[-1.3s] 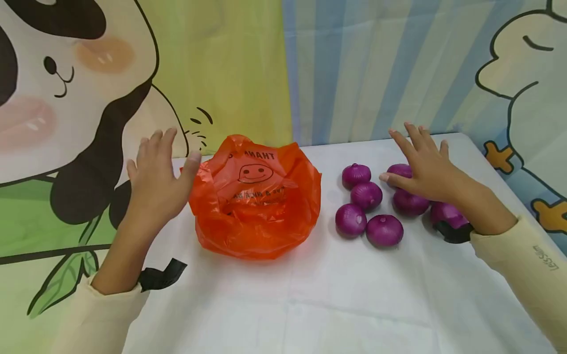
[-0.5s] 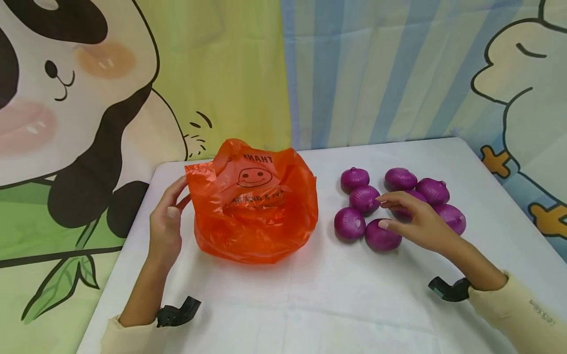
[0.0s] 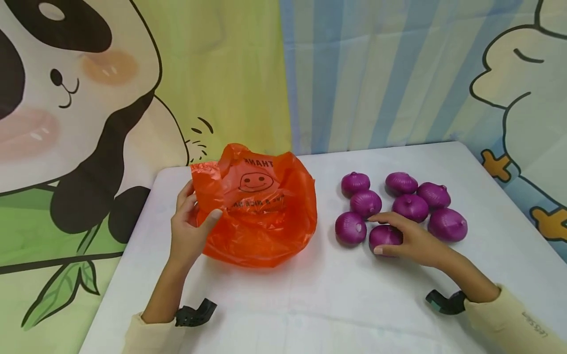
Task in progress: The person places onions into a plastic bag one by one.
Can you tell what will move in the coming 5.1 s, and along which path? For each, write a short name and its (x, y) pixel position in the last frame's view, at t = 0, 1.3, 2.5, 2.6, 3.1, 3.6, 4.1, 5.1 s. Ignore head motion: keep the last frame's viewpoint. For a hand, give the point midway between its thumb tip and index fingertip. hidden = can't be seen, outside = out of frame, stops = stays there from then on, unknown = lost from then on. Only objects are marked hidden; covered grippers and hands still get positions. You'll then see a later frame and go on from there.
purple onion: (385, 240) (385, 200) (253, 133) (242, 137) (240, 181) (253, 199) (260, 197) (261, 204)
right hand: (372, 237) (374, 194) (237, 125) (227, 130) (224, 177) (239, 200) (248, 198) (260, 163)

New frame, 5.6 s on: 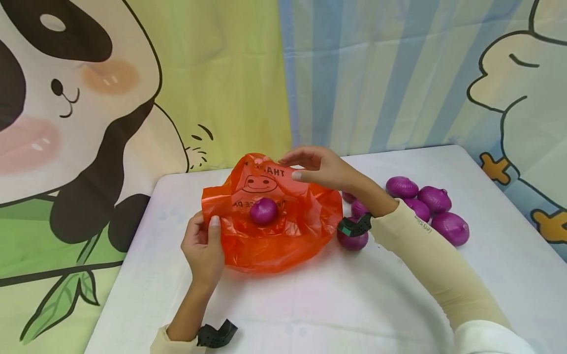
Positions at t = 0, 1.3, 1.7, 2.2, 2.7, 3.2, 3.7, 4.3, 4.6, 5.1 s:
purple onion: (352, 237) (352, 237) (353, 234) (351, 233) (351, 234) (352, 217) (349, 204) (349, 183) (342, 170) (305, 154)
left hand: (212, 215) (206, 212) stops
right hand: (284, 169) (345, 217) (346, 229) (343, 232) (343, 234) (348, 214) (346, 200) (351, 175) (342, 163) (301, 147)

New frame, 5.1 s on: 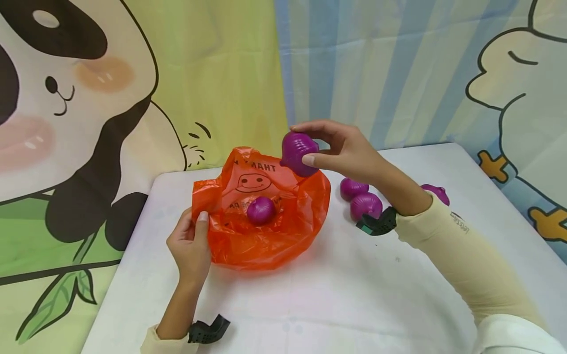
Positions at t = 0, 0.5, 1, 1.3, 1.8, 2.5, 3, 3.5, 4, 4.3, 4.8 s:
purple onion: (300, 152) (263, 148) (242, 175) (249, 184) (255, 188) (254, 208) stops
right hand: (298, 145) (259, 138) (230, 168) (237, 181) (243, 187) (244, 181) (251, 184) (279, 177) (327, 174) (344, 180) (359, 182)

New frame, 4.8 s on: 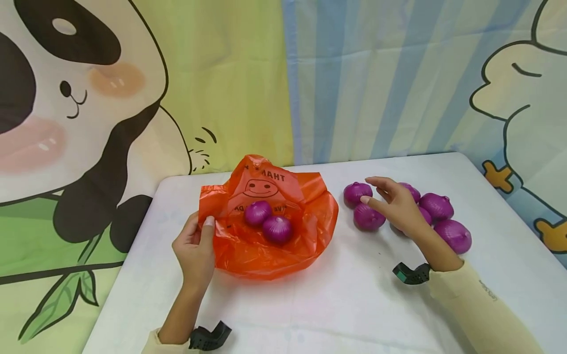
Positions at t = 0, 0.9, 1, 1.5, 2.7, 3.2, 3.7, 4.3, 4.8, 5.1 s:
purple onion: (369, 216) (363, 223) (363, 223) (362, 220) (340, 173) (315, 154) (290, 148) (257, 171) (265, 179) (267, 184)
right hand: (363, 189) (353, 223) (353, 223) (351, 217) (331, 166) (308, 147) (279, 142) (245, 168) (253, 179) (256, 183)

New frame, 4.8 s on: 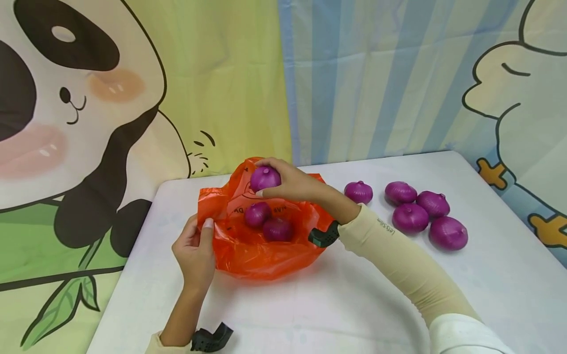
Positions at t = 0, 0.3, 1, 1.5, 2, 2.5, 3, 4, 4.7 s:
purple onion: (265, 180) (267, 184) (280, 203) stops
purple onion: (358, 193) (358, 193) (358, 193) (358, 193) (358, 193) (358, 193) (358, 193) (354, 191) (351, 175)
right hand: (253, 180) (255, 184) (261, 180) (267, 171) (292, 154) (321, 158) (351, 163) (345, 186) (343, 168)

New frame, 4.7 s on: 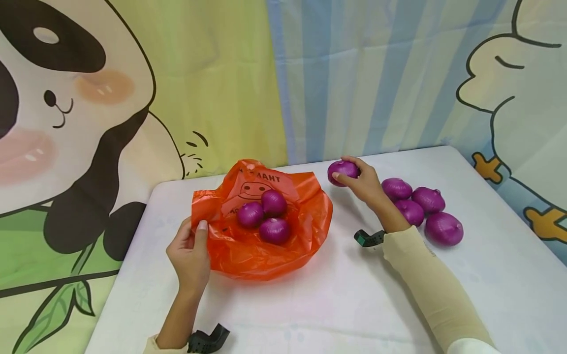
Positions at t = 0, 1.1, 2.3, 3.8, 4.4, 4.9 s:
purple onion: (343, 173) (310, 137) (254, 178) (237, 254) stops
right hand: (337, 166) (304, 129) (243, 173) (249, 187) (257, 178) (271, 177)

